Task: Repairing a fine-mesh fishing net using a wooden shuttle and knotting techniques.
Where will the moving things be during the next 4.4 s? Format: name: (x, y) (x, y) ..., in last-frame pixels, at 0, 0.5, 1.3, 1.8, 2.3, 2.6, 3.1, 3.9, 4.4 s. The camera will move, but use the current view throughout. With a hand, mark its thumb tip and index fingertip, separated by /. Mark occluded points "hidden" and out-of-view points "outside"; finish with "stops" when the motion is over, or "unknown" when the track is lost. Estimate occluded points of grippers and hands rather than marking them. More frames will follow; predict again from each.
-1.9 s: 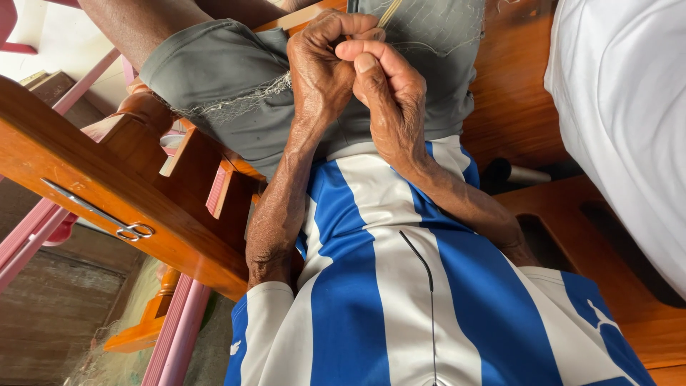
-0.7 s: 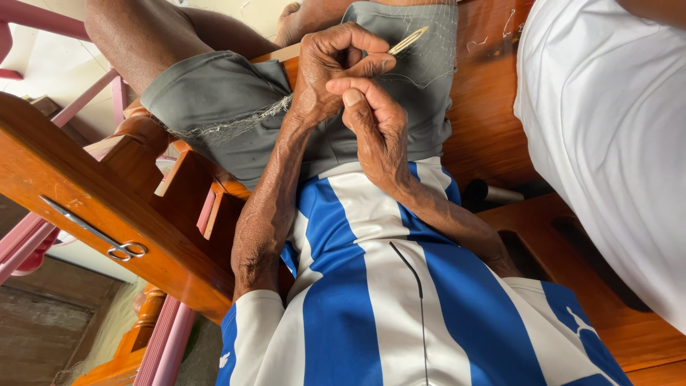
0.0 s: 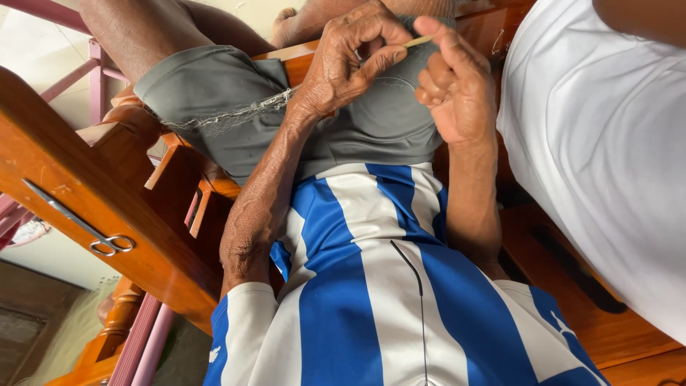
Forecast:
wooden netting shuttle: (414, 43) hidden hidden (335, 26) (322, 27) (321, 29) (323, 26) (274, 63) (245, 86)
fine-mesh fishing net: (287, 96) (287, 92) (337, 97) (366, 100) (366, 104) (365, 109) (365, 114) (369, 113) (364, 111)
left hand: (407, 45)/(406, 51) outside/(336, 40) unknown
right hand: (445, 39)/(420, 21) (441, 43)/(424, 46) (397, 82)/(350, 85) (443, 72)/(432, 76) (424, 72)/(418, 75) (416, 77)/(405, 64) (401, 75)/(396, 75) stops

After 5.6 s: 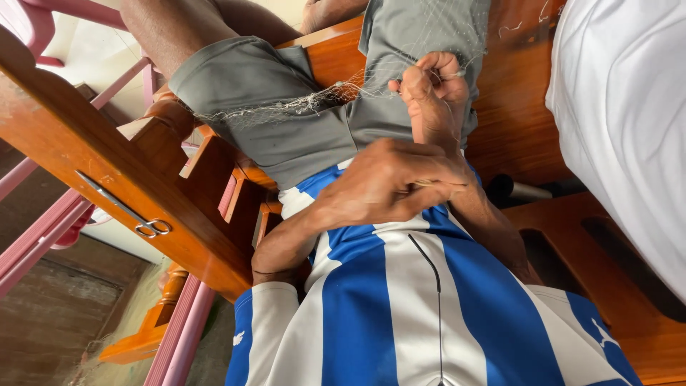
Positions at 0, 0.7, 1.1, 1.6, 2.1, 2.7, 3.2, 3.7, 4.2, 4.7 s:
wooden netting shuttle: (431, 184) (392, 49) (414, 51) (428, 52) (422, 57) (369, 94) (322, 128) (236, 59) (265, 73) (278, 64)
fine-mesh fishing net: (373, 91) (419, 47) (429, 33) (451, 30) (465, 40) (375, 90) (375, 87) (377, 92) (374, 98) (383, 84)
left hand: (455, 192)/(467, 183) (384, 56)/(395, 42) (404, 51)/(420, 45) (410, 53)/(432, 1) (451, 55)/(457, 26) (292, 126)/(312, 108) (356, 136)/(375, 134) (262, 67)/(293, 60) (251, 17)/(261, 22) (273, 6)/(278, 21)
right hand: (415, 71)/(420, 75) (461, 52)/(425, 85) (459, 49)/(427, 87) (454, 50)/(432, 93) (447, 59)/(419, 48) (434, 82)/(422, 86) (428, 76)/(425, 81) (429, 75)/(428, 80) (433, 60)/(420, 71) (463, 49)/(449, 21)

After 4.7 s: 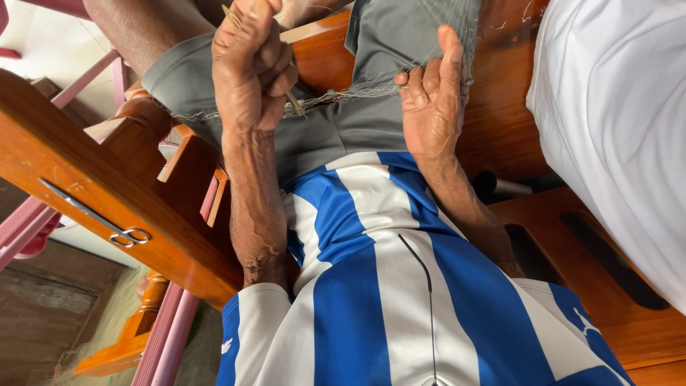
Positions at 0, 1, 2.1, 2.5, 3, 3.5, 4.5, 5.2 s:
wooden netting shuttle: (270, 71) (334, 16) (345, 22) (349, 24) (390, 25) (398, 36) (415, 60) (436, 37)
fine-mesh fishing net: (375, 88) (383, 93) (373, 101) (373, 115) (372, 116) (375, 118) (396, 110) (391, 116)
left hand: (264, 10)/(270, 26) (379, 29)/(377, 39) (270, 101)/(286, 85) (353, 28)/(368, 2) (394, 46)/(409, 23) (404, 38)/(404, 34) (420, 74)/(443, 91) (399, 53)/(408, 27)
right hand: (455, 55)/(440, 26) (455, 58)/(439, 34) (444, 54)/(435, 55) (416, 77)/(417, 45) (437, 70)/(418, 69) (436, 70)/(416, 74) (468, 65)/(428, 48) (463, 67)/(427, 54)

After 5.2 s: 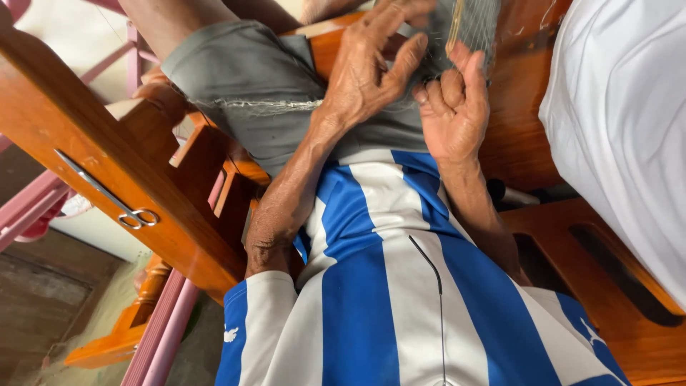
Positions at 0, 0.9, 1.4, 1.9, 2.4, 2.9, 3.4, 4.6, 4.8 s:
wooden netting shuttle: (456, 24) (442, 51) (445, 17) (449, 26) (402, 134) (374, 86) (345, 106) hidden hidden
fine-mesh fishing net: (405, 104) (356, 97) (327, 98) (327, 101) (381, 102) (387, 103) (393, 102) (396, 94) (393, 94)
left hand: (420, 35)/(430, 8) (415, 121)/(429, 121) (417, 42)/(425, 34) (442, 79)/(453, 73) (409, 167)/(419, 157) (336, 92)/(329, 72) (345, 114)/(356, 104) (373, 160)/(378, 154) (378, 180)/(385, 176)
right hand: (482, 55)/(446, 41) (454, 48)/(443, 75) (461, 48)/(454, 80) (483, 52)/(461, 92) (495, 63)/(457, 59) (492, 58)/(455, 50) (497, 57)/(465, 57) (475, 70)/(471, 55) (470, 72)/(467, 59)

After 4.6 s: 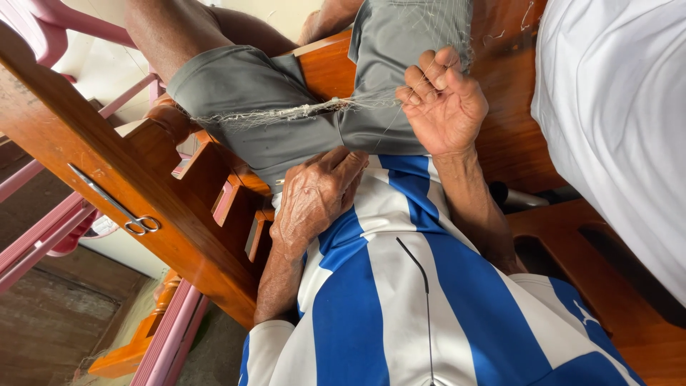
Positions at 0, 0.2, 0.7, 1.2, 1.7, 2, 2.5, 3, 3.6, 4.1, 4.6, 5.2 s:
wooden netting shuttle: hidden hidden (306, 153) (305, 132) (343, 160) (361, 174) (366, 173) (390, 188) (424, 132) hidden hidden hidden
fine-mesh fishing net: (375, 100) (372, 100) (371, 102) (370, 105) (371, 105) (373, 103) (373, 103) (373, 102) (363, 110) (377, 112) stops
left hand: (356, 164)/(360, 157) (362, 182)/(368, 178) (317, 138)/(317, 144) (318, 123)/(316, 128) (406, 197)/(411, 204) (392, 175)/(394, 188) (399, 176)/(403, 189) (417, 184)/(420, 201) (391, 155)/(431, 102) (407, 42)/(414, 47) (410, 28)/(402, 44) (410, 32)/(399, 47)
right hand: (447, 73)/(442, 60) (442, 76)/(438, 63) (445, 71)/(443, 66) (446, 74)/(443, 68) (446, 75)/(443, 69) (438, 77)/(443, 67) (443, 80)/(439, 73) (449, 72)/(441, 72) (430, 88)/(444, 75) stops

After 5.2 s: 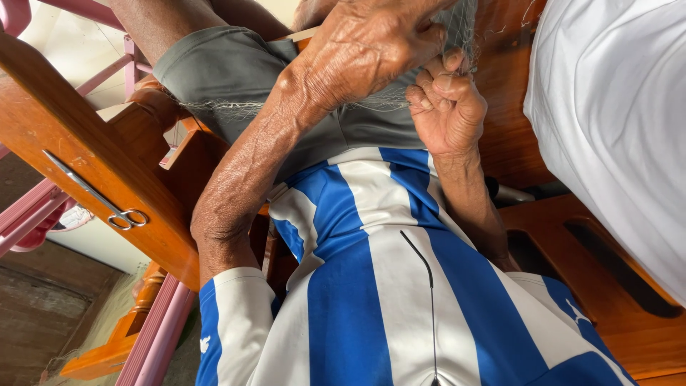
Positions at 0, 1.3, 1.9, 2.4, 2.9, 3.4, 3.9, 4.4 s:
wooden netting shuttle: hidden hidden hidden (340, 142) hidden hidden hidden (307, 145)
left hand: (428, 23)/(416, 38) (426, 191)/(445, 181) (404, 153)/(416, 131) (363, 142)/(365, 139) outside outside (347, 109)/(362, 110) (337, 151)/(346, 149)
right hand: (438, 82)/(452, 68) (429, 79)/(442, 71) (459, 59)/(438, 61) (452, 66)/(437, 70) (422, 55)/(432, 85) (423, 55)/(432, 85) (424, 56)/(426, 80) (451, 58)/(432, 62)

